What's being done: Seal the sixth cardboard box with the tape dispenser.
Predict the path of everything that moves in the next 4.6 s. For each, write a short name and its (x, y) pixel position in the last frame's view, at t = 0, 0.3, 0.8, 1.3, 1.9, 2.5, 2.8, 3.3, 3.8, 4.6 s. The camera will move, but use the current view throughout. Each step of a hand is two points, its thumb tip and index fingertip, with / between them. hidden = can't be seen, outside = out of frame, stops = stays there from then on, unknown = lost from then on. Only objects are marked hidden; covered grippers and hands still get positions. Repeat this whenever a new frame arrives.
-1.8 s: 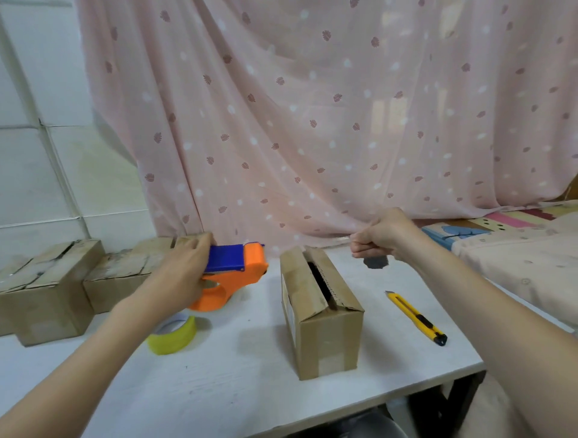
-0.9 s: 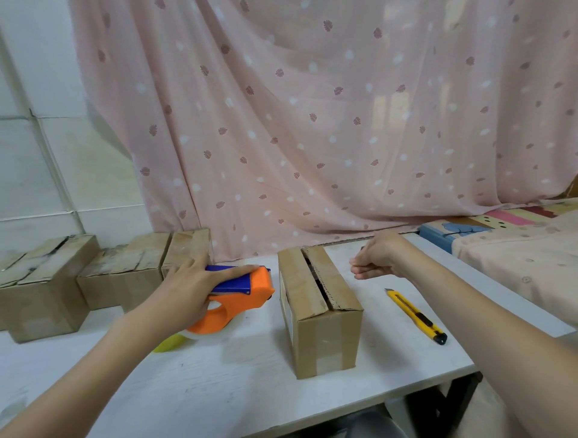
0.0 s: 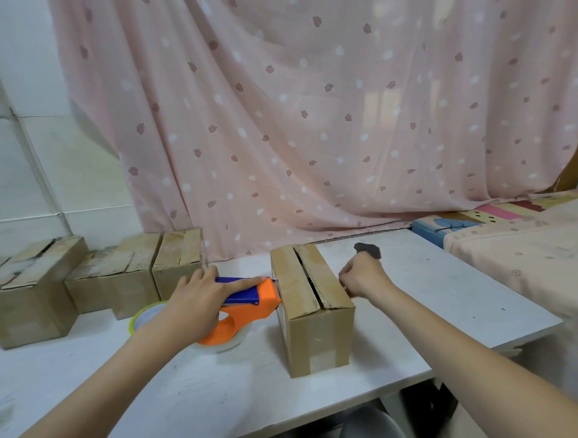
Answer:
orange and blue tape dispenser: (235, 310) (225, 315) (212, 314) (170, 342) (193, 322) (205, 329) (210, 334) (226, 327) stops
left hand: (219, 289)/(261, 260) (216, 292)/(257, 260) (202, 308)/(246, 267) (182, 308)/(229, 279) (214, 280)/(243, 288) (196, 304)/(195, 302) (206, 314)/(207, 310) (272, 272)/(273, 291) (304, 268)/(281, 283) (299, 278)/(282, 288)
right hand: (345, 282)/(344, 282) (287, 287)/(294, 285) (276, 305)/(290, 269) (277, 302)/(290, 270) (277, 300)/(290, 269) (278, 301)/(290, 269) (279, 302)/(290, 270) (331, 252)/(338, 267) (314, 275)/(330, 282) (309, 267)/(326, 284)

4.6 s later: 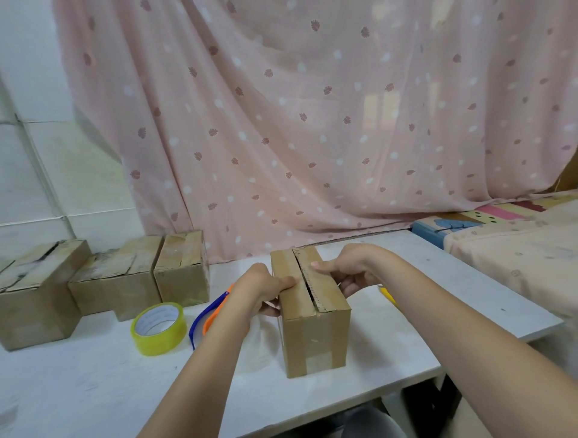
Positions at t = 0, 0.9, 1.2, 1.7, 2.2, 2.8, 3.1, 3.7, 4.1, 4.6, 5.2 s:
orange and blue tape dispenser: (213, 320) (213, 320) (213, 320) (213, 320) (220, 332) (205, 284) (220, 270) (232, 269) (228, 268) (227, 283) (230, 295)
left hand: (298, 279)/(281, 289) (295, 285)/(278, 297) (302, 276)/(281, 290) (287, 270)/(267, 286) (214, 328)/(208, 314) (205, 281)/(208, 263) (215, 271)/(222, 244) (220, 264)/(232, 240) (217, 267)/(230, 239) (213, 284)/(219, 260) (214, 283)/(253, 247)
right hand: (308, 268)/(325, 285) (310, 269)/(324, 284) (307, 274)/(319, 285) (308, 257)/(324, 267) (279, 288)/(298, 287) (293, 238)/(289, 250) (277, 228)/(271, 237) (288, 256)/(285, 254) (291, 253)/(292, 253) (353, 261)/(353, 260) (344, 275)/(349, 277)

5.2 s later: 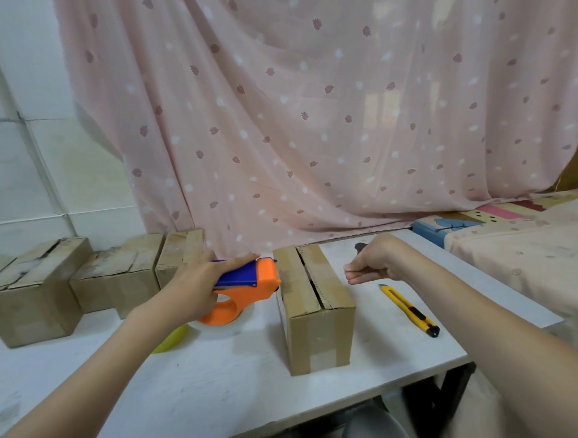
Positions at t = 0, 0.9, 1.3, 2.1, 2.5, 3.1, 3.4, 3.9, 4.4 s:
orange and blue tape dispenser: (235, 290) (243, 294) (239, 297) (228, 321) (226, 321) (230, 303) (216, 320) (226, 321) (236, 318)
cardboard box with shipping label: (314, 310) (314, 310) (314, 310) (306, 311) (309, 311) (317, 306) (322, 301) (316, 308) (312, 312)
left hand: (216, 281)/(255, 244) (228, 279)/(262, 243) (224, 287)/(254, 247) (215, 309)/(247, 269) (211, 310)/(242, 268) (214, 292)/(241, 249) (203, 309)/(233, 266) (208, 307)/(243, 267) (222, 305)/(250, 264)
right hand: (345, 273)/(350, 275) (285, 288)/(293, 288) (287, 291)/(295, 270) (276, 269)/(295, 256) (275, 274)/(296, 260) (293, 270)/(324, 265) (313, 264)/(336, 260) (324, 272)/(335, 290) (296, 281)/(306, 290)

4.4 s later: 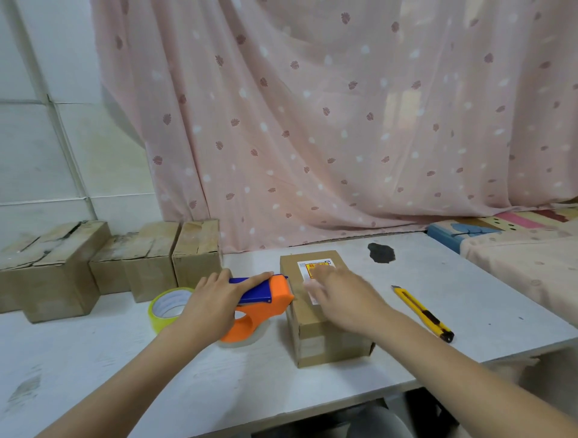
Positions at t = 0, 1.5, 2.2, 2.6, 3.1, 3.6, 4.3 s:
orange and blue tape dispenser: (250, 309) (239, 310) (231, 311) (237, 305) (234, 308) (239, 295) (253, 300)
left hand: (237, 296)/(266, 256) (225, 303)/(257, 264) (223, 317)/(252, 273) (230, 317)/(254, 266) (230, 317)/(255, 269) (232, 300)/(262, 258) (243, 308)/(272, 261)
right hand: (312, 277)/(321, 286) (312, 268)/(324, 276) (292, 282)/(314, 289) (300, 275)/(334, 261) (326, 265)/(343, 280) (330, 261)/(322, 285) (332, 262)/(332, 264)

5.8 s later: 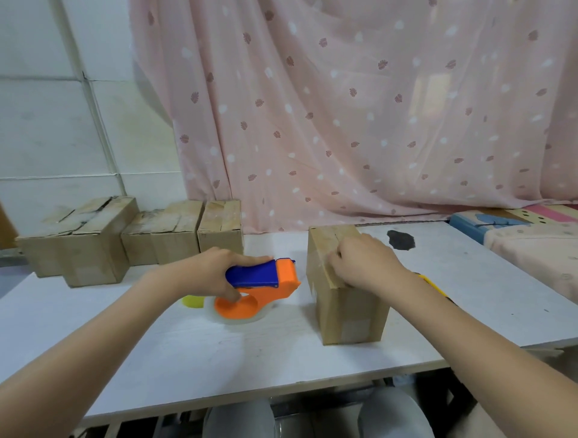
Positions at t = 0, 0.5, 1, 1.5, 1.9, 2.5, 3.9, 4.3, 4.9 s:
orange and blue tape dispenser: (250, 289) (253, 289) (263, 278) (251, 286) (258, 287) (277, 284) (253, 286) (253, 286) (257, 277)
cardboard box with shipping label: (347, 287) (347, 288) (352, 285) (360, 285) (354, 289) (353, 290) (353, 290) (352, 292) (352, 282)
left hand: (245, 292)/(275, 252) (246, 290)/(276, 251) (254, 284)/(280, 240) (241, 290)/(273, 252) (249, 286)/(285, 251) (273, 281)/(302, 247) (250, 287)/(275, 249) (248, 288)/(275, 251) (253, 283)/(277, 243)
right hand: (339, 252)/(351, 267) (320, 252)/(338, 260) (334, 249)/(361, 250) (363, 249)/(376, 259) (371, 255)/(369, 271) (338, 259)/(341, 268) (325, 265)/(366, 244) (308, 277)/(337, 276) (324, 250)/(352, 247)

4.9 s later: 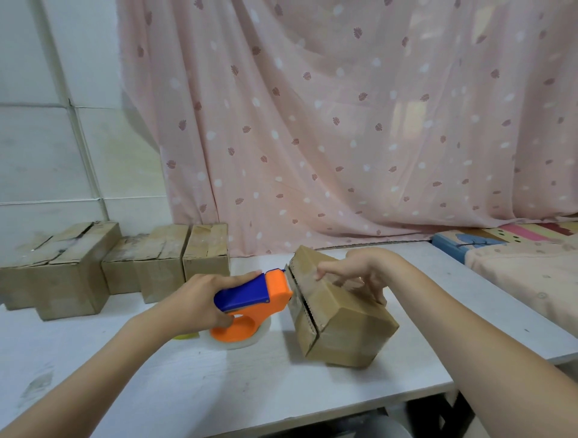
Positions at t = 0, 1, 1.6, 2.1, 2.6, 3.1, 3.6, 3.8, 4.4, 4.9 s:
orange and blue tape dispenser: (244, 306) (264, 298) (257, 304) (240, 320) (244, 319) (244, 316) (260, 308) (265, 305) (253, 307) (241, 318)
left hand: (240, 312)/(264, 271) (254, 302)/(285, 260) (247, 307)/(277, 266) (235, 324)/(263, 280) (235, 322)/(266, 281) (235, 320)/(266, 277) (246, 313)/(277, 266) (251, 310)/(282, 263) (240, 307)/(274, 264) (230, 319)/(263, 278)
right hand: (311, 277)/(338, 272) (348, 271)/(347, 276) (306, 297)/(306, 276) (317, 278)/(334, 296) (296, 280)/(318, 266) (304, 279)/(333, 286) (324, 279)/(350, 271) (331, 276)/(355, 275) (337, 277)/(357, 277) (346, 280)/(343, 297)

